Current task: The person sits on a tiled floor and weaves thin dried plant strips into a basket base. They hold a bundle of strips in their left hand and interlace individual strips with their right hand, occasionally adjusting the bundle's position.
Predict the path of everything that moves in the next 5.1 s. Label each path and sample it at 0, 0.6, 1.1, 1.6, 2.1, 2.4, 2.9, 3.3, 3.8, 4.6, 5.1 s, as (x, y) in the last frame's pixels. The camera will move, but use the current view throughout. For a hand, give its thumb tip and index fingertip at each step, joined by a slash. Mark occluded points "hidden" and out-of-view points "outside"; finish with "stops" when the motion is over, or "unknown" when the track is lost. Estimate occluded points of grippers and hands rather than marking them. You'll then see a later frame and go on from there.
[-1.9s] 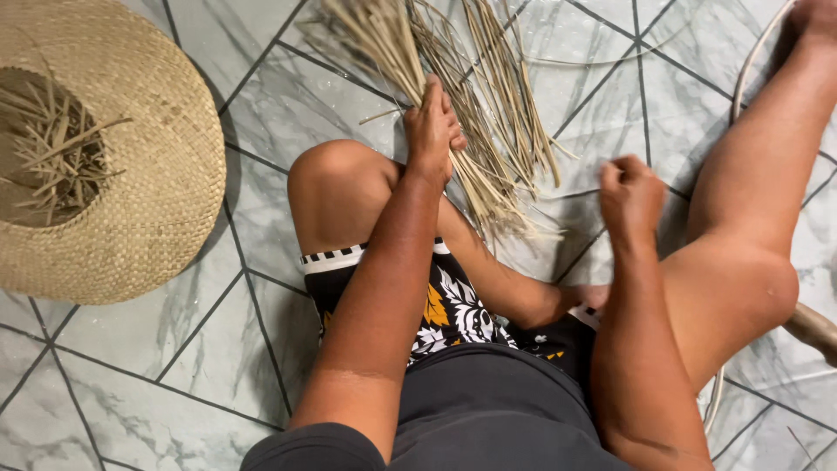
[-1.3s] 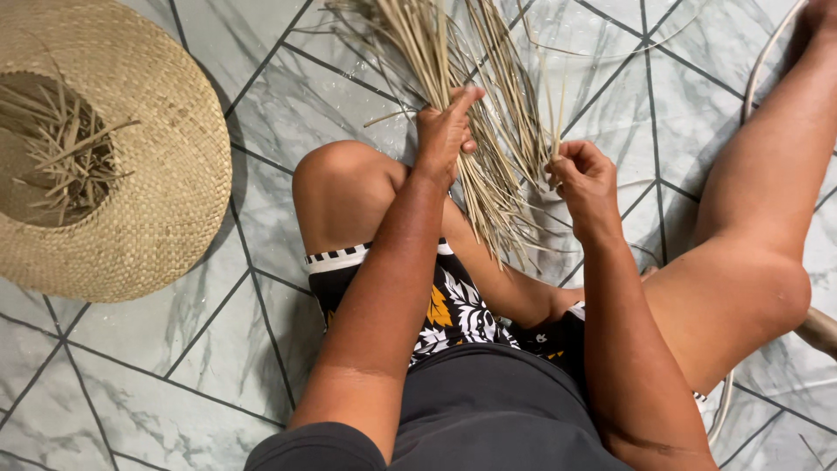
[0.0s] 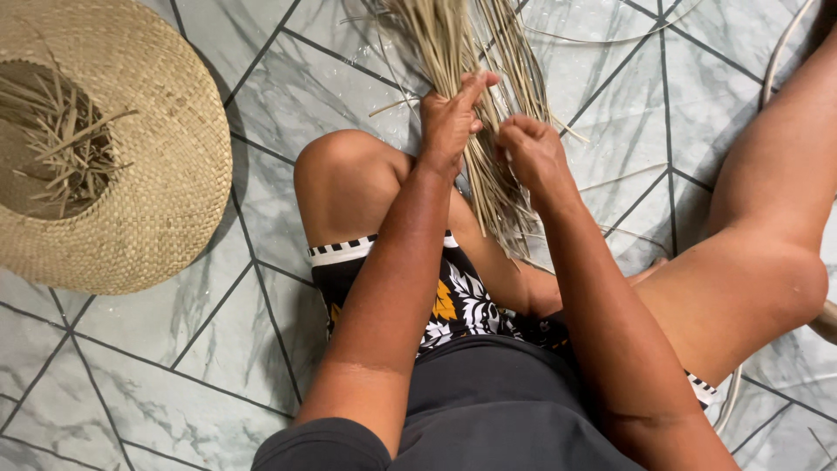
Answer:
bundle of dried plant strips: (450, 81) (454, 83) (444, 76) (450, 83) (455, 83) (453, 83) (432, 84) (442, 83) (446, 83) stops
left hand: (487, 77)/(493, 83) (480, 69)/(495, 86) (456, 60)/(472, 88) (489, 65)/(489, 76) (492, 67)/(500, 76) (497, 71)/(484, 86) (468, 67)/(455, 93) (481, 68)/(459, 99) (492, 69)/(481, 82) (497, 77)/(477, 94) (487, 73)/(492, 82)
right hand: (501, 142)/(499, 151) (528, 126)/(517, 130) (552, 90)/(553, 94) (540, 101)/(534, 98) (506, 94)/(501, 104) (505, 99)/(499, 109) (555, 136)/(539, 132) (583, 113)/(585, 100) (494, 109)/(489, 117) (500, 102)/(489, 113) (529, 118)/(510, 126)

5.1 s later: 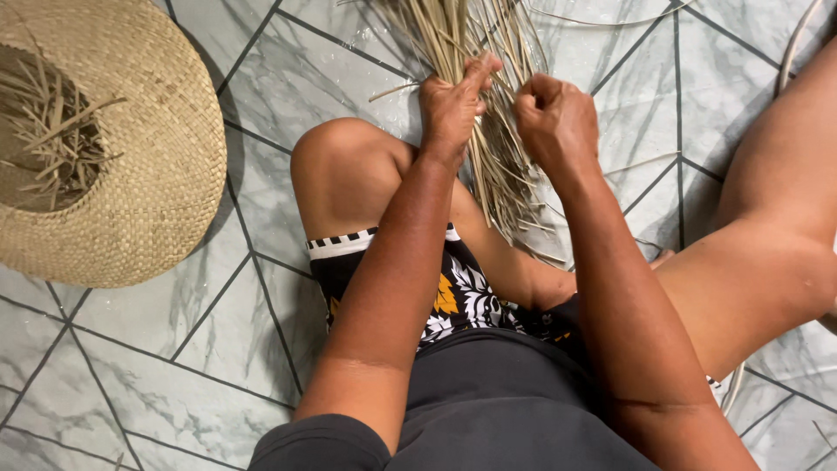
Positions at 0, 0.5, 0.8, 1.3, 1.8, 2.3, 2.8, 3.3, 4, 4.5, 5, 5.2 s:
bundle of dried plant strips: (452, 71) (425, 66) (444, 69) (447, 67) (444, 64) (434, 69) (450, 69) (440, 67) stops
left hand: (493, 57)/(498, 68) (456, 51)/(466, 60) (484, 56)/(490, 66) (490, 44)/(433, 55) (468, 44)/(484, 76) (457, 44)/(469, 74) (496, 52)/(496, 55) (476, 50)/(484, 63) (461, 55)/(475, 78) (463, 54)/(473, 75) (454, 53)/(466, 77) (462, 44)/(474, 72)
right hand: (536, 106)/(516, 114) (692, 177)/(675, 177) (568, 118)/(554, 97) (689, 93)/(676, 104) (523, 91)/(508, 98) (531, 100)/(527, 101) (514, 111)/(510, 109) (490, 117)/(498, 130) (593, 156)/(590, 164) (543, 91)/(532, 81) (542, 95)/(542, 97) (538, 117)/(534, 114)

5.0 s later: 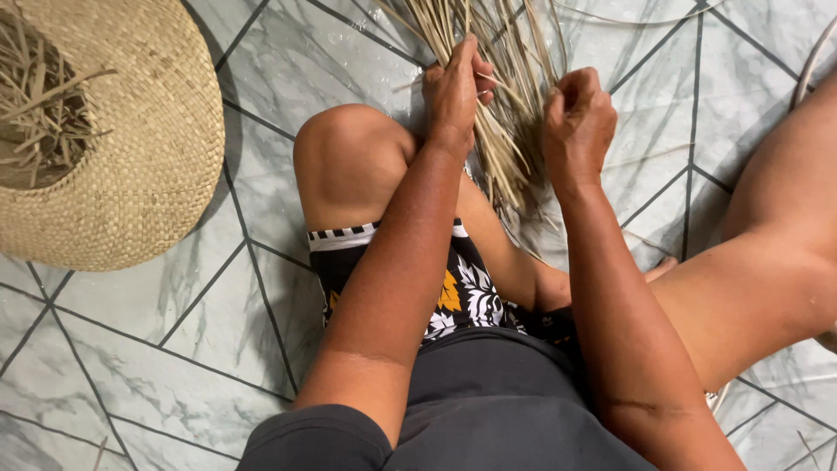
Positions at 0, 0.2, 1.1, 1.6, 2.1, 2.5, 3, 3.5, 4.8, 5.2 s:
bundle of dried plant strips: (447, 56) (454, 56) (469, 60) (440, 59) (483, 61) (453, 57) (440, 59) (453, 56) (440, 60) (477, 63)
left hand: (473, 44)/(484, 71) (483, 35)/(492, 66) (518, 43)/(510, 53) (483, 38)/(482, 45) (542, 54)/(530, 62) (492, 34)/(501, 48) (470, 35)/(480, 44) (474, 41)/(491, 64) (472, 41)/(465, 62) (523, 52)/(529, 63)
right hand: (561, 95)/(560, 97) (557, 118)/(553, 115) (531, 81)/(525, 92) (625, 154)/(607, 152) (533, 69)/(532, 93) (530, 117)/(524, 127) (608, 169)/(594, 169) (570, 63)/(574, 64) (622, 189)/(619, 190) (544, 89)/(527, 97)

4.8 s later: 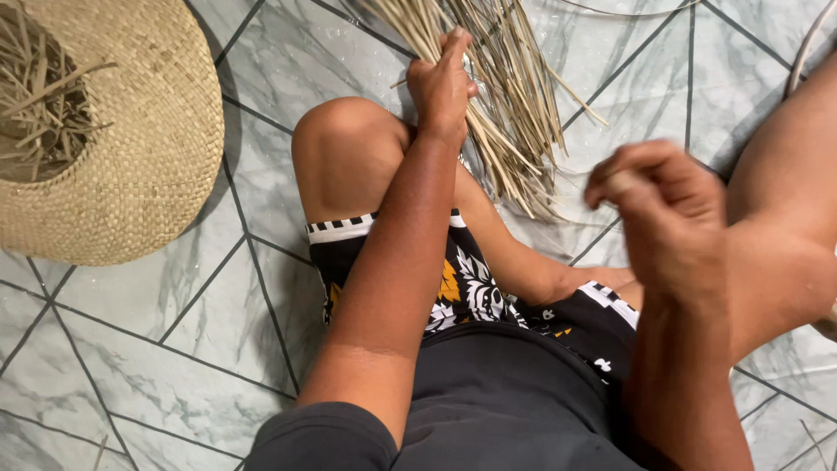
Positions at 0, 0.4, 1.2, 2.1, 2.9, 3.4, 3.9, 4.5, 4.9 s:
bundle of dried plant strips: (433, 52) (469, 53) (438, 51) (455, 49) (448, 56) (440, 57) (455, 48) (448, 51) (438, 51)
left hand: (464, 33)/(458, 54) (514, 41)/(520, 53) (468, 26)/(467, 40) (475, 32)/(491, 64) (489, 41)/(493, 45) (479, 47)/(481, 51) (482, 16)/(509, 35) (473, 26)/(482, 67) (458, 27)/(472, 68)
right hand: (612, 170)/(609, 171) (536, 77)/(519, 86) (570, 149)/(551, 148) (598, 118)/(594, 107) (520, 179)/(500, 182) (687, 227)/(666, 229) outside (513, 139)/(507, 146) (518, 82)/(509, 78)

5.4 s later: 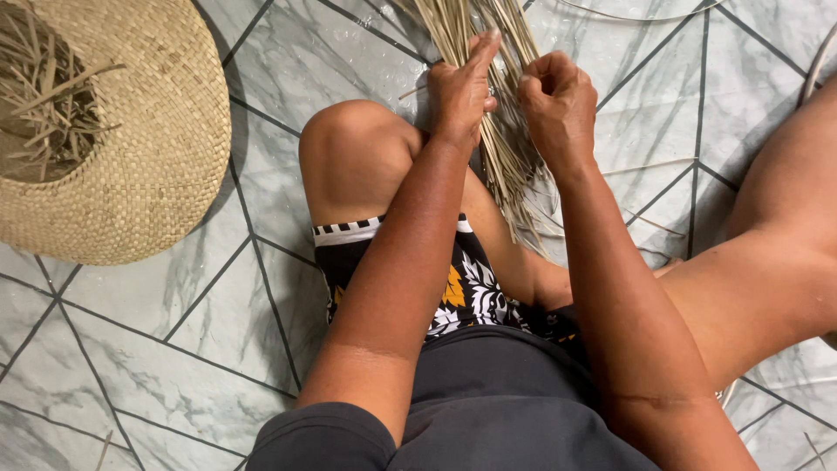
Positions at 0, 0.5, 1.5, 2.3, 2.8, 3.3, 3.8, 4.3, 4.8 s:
bundle of dried plant strips: (458, 55) (469, 55) (491, 54) (446, 51) (484, 52) (468, 48) (474, 44) (488, 51) (432, 48)
left hand: (498, 29)/(494, 53) (517, 38)/(514, 42) (546, 48)/(543, 46) (491, 27)/(492, 32) (529, 40)/(542, 57) (505, 17)/(525, 27) (524, 25)/(528, 23) (531, 33)/(538, 42) (453, 22)/(477, 41)
right hand: (533, 84)/(525, 87) (528, 55)/(516, 68) (547, 65)/(542, 73) (653, 156)/(636, 152) (548, 88)/(539, 74) (796, 20)/(770, 28) (532, 26)/(495, 49) (542, 68)/(524, 95) (634, 174)/(616, 182)

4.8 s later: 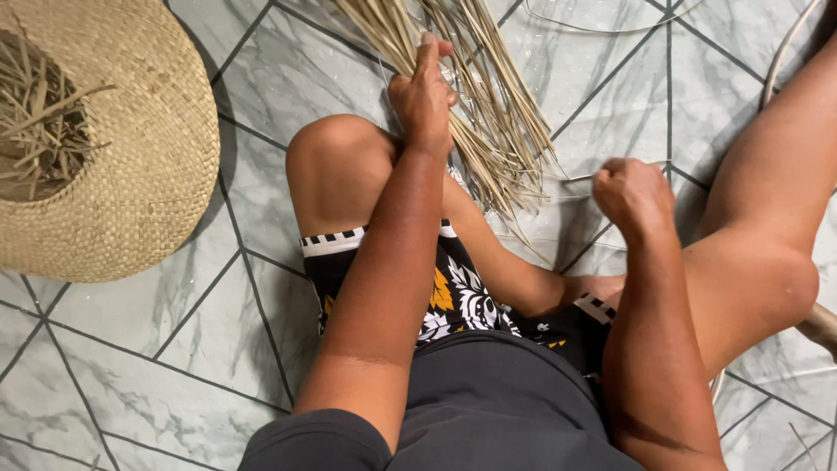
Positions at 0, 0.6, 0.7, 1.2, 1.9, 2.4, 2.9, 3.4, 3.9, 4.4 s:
bundle of dried plant strips: (409, 64) (420, 62) (422, 62) (431, 65) (435, 65) (434, 66) (424, 64) (433, 64) (420, 66) (428, 65)
left hand: (428, 39)/(452, 56) (434, 44)/(455, 74) (435, 41)/(455, 75) (472, 45)/(467, 54) (477, 42)/(472, 58) (472, 50)/(469, 56) (459, 34)/(462, 35) (474, 38)/(463, 72) (454, 45)/(456, 59) (458, 42)/(468, 62)
right hand: (608, 178)/(592, 186) (512, 81)/(511, 80) (517, 80)/(514, 82) (532, 80)/(527, 84) (504, 69)/(493, 81) (520, 65)/(515, 74) (499, 77)/(491, 84) (484, 64)/(480, 80) (553, 187)/(543, 191) (699, 169)/(698, 174)

